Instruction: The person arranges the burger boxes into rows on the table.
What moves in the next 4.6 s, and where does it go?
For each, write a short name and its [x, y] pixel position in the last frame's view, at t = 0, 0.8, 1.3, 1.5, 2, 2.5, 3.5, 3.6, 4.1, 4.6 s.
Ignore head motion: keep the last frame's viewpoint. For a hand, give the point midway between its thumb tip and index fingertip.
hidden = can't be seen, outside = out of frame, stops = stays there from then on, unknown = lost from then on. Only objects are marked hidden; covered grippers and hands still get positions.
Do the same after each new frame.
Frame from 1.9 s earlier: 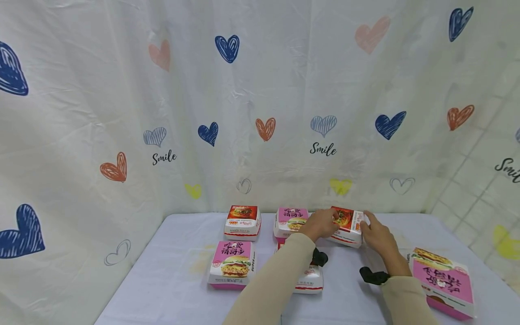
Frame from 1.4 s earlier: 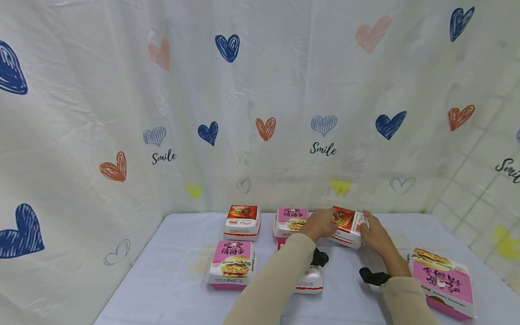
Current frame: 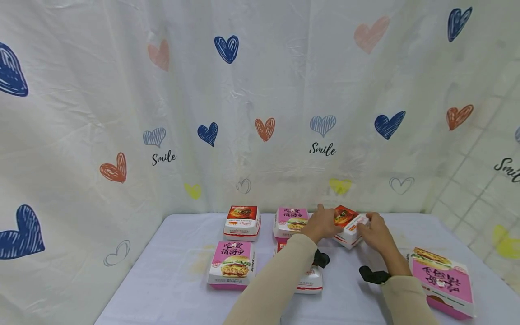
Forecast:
left hand: [349, 224] [348, 224] [348, 226] [348, 226] [346, 226] [346, 225] [343, 224] [343, 224] [343, 222] [357, 211]
right hand: [373, 220] [372, 220] [372, 221] [373, 222] [372, 223] [371, 223] [368, 222] [369, 222] [369, 222] [381, 209]

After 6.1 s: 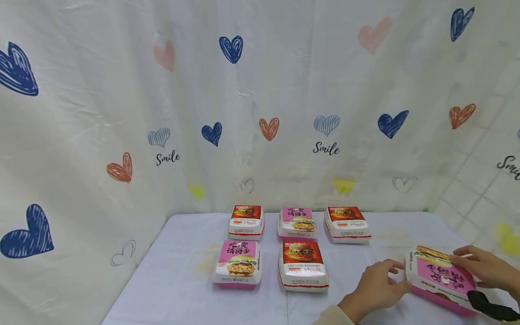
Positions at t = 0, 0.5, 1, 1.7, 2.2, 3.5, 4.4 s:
pink and white burger box: hidden [431, 276] [418, 271] [407, 270] [403, 269] [398, 269] [394, 269]
left hand: [418, 278] [421, 282] [410, 271] [398, 266] [393, 263] [382, 258] [379, 255]

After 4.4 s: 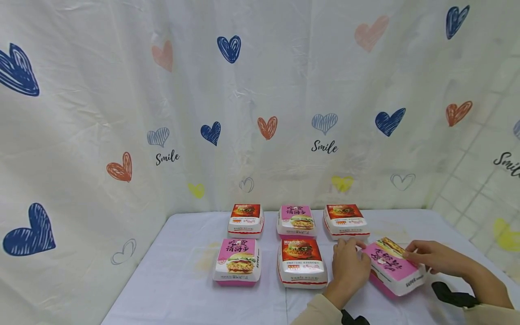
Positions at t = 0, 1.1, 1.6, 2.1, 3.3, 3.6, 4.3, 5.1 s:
pink and white burger box: [392, 265] [389, 265] [387, 266] [384, 267] [378, 266] stops
left hand: [377, 252] [383, 259] [384, 263] [382, 262] [372, 261] [370, 260] [369, 255] [376, 264]
right hand: [412, 256] [408, 252] [404, 249] [403, 251] [407, 257] [407, 257] [404, 257] [398, 255]

